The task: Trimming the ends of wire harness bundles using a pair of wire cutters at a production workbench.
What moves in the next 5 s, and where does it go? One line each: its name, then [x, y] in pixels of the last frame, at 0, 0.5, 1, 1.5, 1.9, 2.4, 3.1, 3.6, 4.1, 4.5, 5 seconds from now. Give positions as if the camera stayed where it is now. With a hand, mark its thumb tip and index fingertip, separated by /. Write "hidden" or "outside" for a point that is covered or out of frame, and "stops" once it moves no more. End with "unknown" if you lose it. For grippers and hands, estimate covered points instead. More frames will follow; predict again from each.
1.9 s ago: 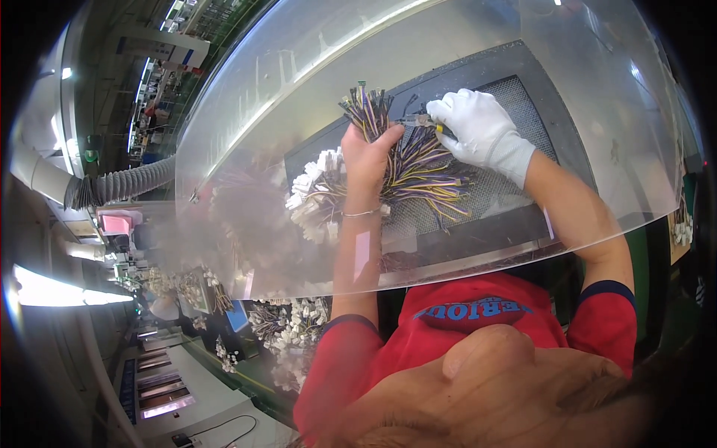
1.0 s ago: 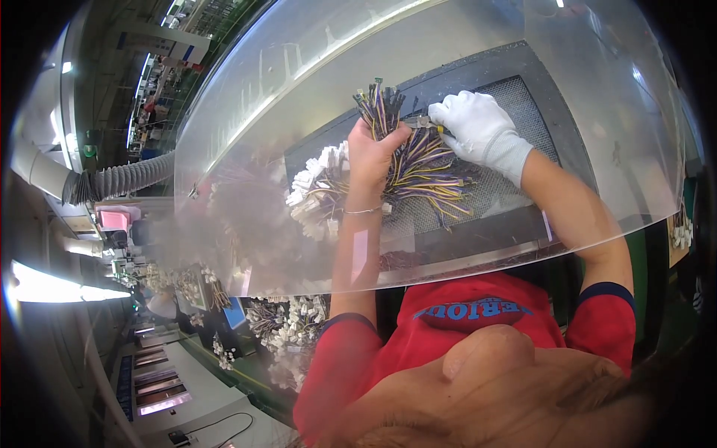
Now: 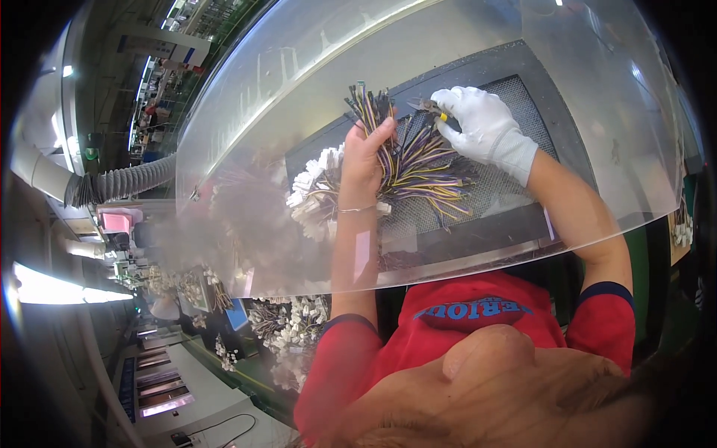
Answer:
yellow-handled wire cutters: [434, 109] [439, 105] [446, 85] [435, 108] [432, 113] [433, 114] [437, 108] [434, 117] [430, 116] [429, 117] [440, 103]
left hand: [395, 123]/[387, 112] [400, 116]/[392, 116] [420, 132]/[415, 123] [401, 123]/[396, 114] [405, 125]/[399, 113] [403, 124]/[398, 112] [404, 121]/[398, 118] [399, 117]/[398, 112] [401, 119]/[398, 118] [406, 123]/[401, 120] [398, 118]/[397, 109]
right hand: [445, 121]/[443, 103] [446, 116]/[444, 98] [432, 108]/[430, 102] [439, 119]/[441, 102] [440, 124]/[444, 111] [441, 125]/[441, 112] [445, 117]/[445, 100] [450, 127]/[450, 111] [444, 127]/[445, 110] [443, 130]/[444, 115] [450, 119]/[449, 102]

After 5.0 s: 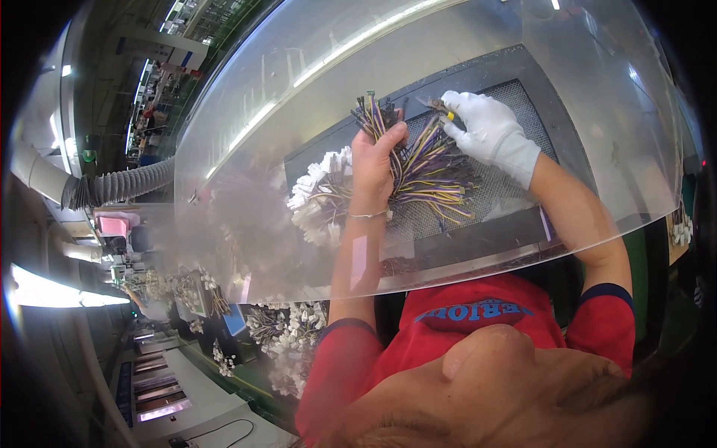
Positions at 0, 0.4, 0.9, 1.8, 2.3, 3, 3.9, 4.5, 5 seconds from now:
yellow-handled wire cutters: [440, 108] [445, 99] [441, 104] [437, 112] [446, 92] [444, 95] [433, 122] [435, 123] [442, 107]
left hand: [399, 123]/[397, 114] [402, 124]/[395, 117] [401, 126]/[391, 115] [406, 126]/[387, 114] [414, 130]/[396, 117] [413, 131]/[403, 120] [410, 128]/[403, 122] [421, 136]/[410, 125] [405, 126]/[399, 118]
right hand: [450, 124]/[449, 106] [452, 111]/[450, 91] [450, 117]/[448, 96] [448, 125]/[445, 104] [444, 116]/[442, 100] [436, 115]/[430, 105] [452, 130]/[442, 110] [454, 135]/[449, 119] [455, 121]/[451, 103]

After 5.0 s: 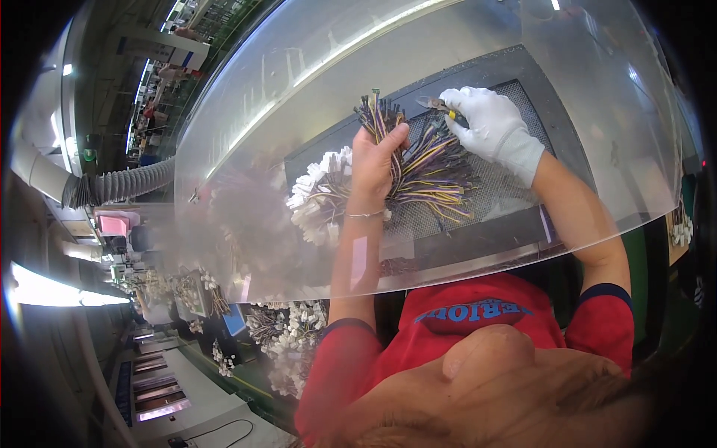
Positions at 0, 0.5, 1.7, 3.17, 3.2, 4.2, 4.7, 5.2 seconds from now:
yellow-handled wire cutters: [441, 106] [439, 112] [435, 118] [438, 104] [439, 104] [431, 120] [432, 120] [444, 101]
left hand: [405, 126]/[398, 118] [400, 124]/[393, 115] [423, 137]/[408, 125] [427, 138]/[416, 128] [426, 137]/[414, 127] [409, 131]/[401, 120] [407, 131]/[399, 117] [400, 126]/[395, 118]
right hand: [455, 121]/[450, 103] [452, 125]/[446, 105] [449, 131]/[438, 108] [427, 127]/[425, 120] [428, 125]/[426, 119] [444, 131]/[442, 116] [445, 131]/[443, 119] [447, 113]/[449, 98]

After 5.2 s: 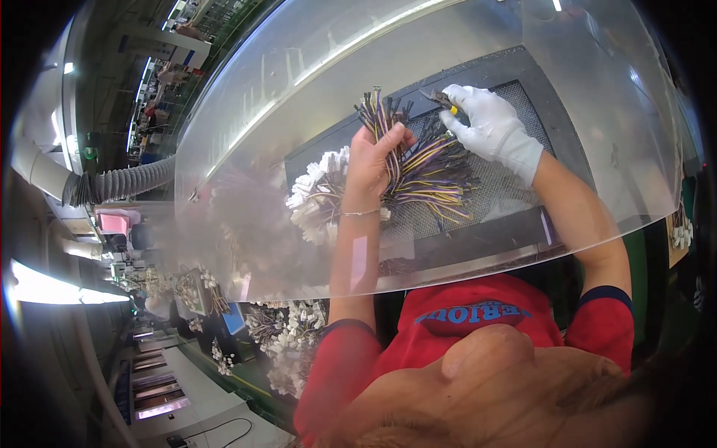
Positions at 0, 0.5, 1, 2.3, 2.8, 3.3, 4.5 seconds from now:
yellow-handled wire cutters: [445, 102] [441, 108] [434, 121] [444, 101] [441, 106] [441, 106] [437, 102]
left hand: [400, 126]/[396, 119] [400, 126]/[390, 119] [412, 131]/[402, 123] [404, 128]/[401, 119] [421, 135]/[410, 126] [414, 132]/[399, 125] [429, 141]/[417, 128]
right hand: [448, 114]/[450, 98] [447, 118]/[444, 98] [453, 130]/[443, 112] [452, 113]/[449, 94] [452, 118]/[448, 99] [454, 121]/[448, 98] [431, 121]/[429, 112]

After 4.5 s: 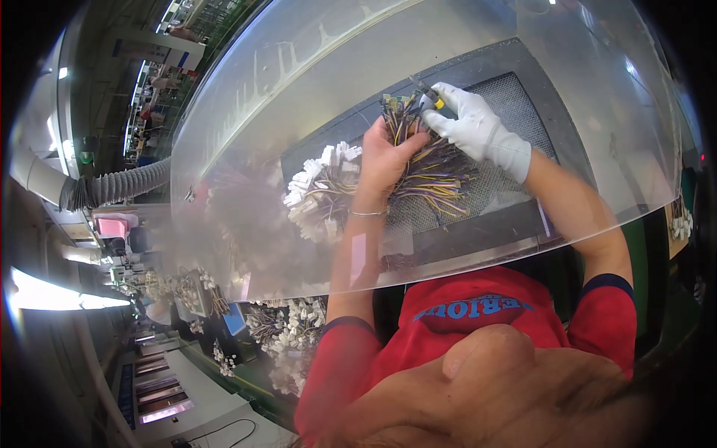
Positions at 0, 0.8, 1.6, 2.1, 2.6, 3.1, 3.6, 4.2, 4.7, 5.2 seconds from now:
yellow-handled wire cutters: [434, 96] [432, 113] [437, 106] [436, 106] [433, 112] [433, 113] [430, 115] [431, 115] [434, 113] [436, 101]
left hand: [426, 135]/[414, 123] [408, 125]/[392, 116] [405, 122]/[396, 115] [398, 121]/[389, 116] [406, 125]/[393, 124] [401, 121]/[393, 119] [401, 119]/[398, 115] [408, 122]/[406, 118] [406, 120]/[402, 114] [396, 118]/[391, 108]
right hand: [428, 115]/[426, 106] [450, 121]/[444, 107] [450, 119]/[446, 106] [447, 116]/[445, 104] [448, 121]/[444, 106] [447, 123]/[444, 110] [449, 122]/[441, 110] [449, 123]/[442, 111] [450, 124]/[446, 111] [445, 111]/[444, 96]

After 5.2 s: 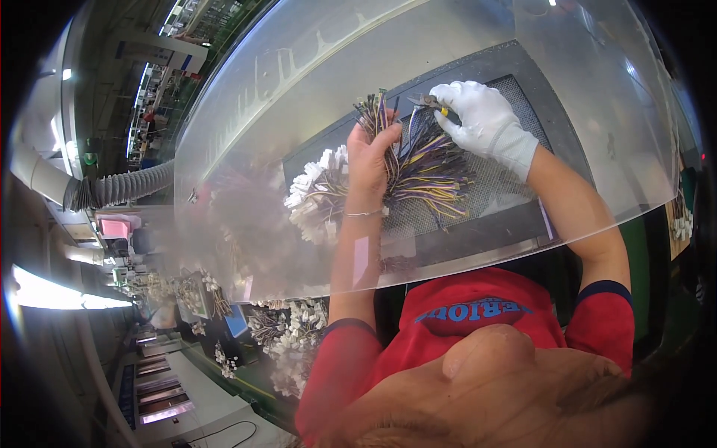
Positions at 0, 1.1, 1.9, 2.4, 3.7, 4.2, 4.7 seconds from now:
left hand: [395, 121]/[390, 112] [384, 114]/[392, 113] [403, 122]/[406, 125] [402, 121]/[395, 117] [398, 121]/[401, 115] [404, 125]/[404, 127] [404, 124]/[400, 122]
right hand: [443, 114]/[442, 99] [437, 118]/[434, 98] [427, 118]/[421, 109] [434, 123]/[433, 103] [441, 113]/[441, 96] [443, 125]/[438, 110] [443, 124]/[439, 111]

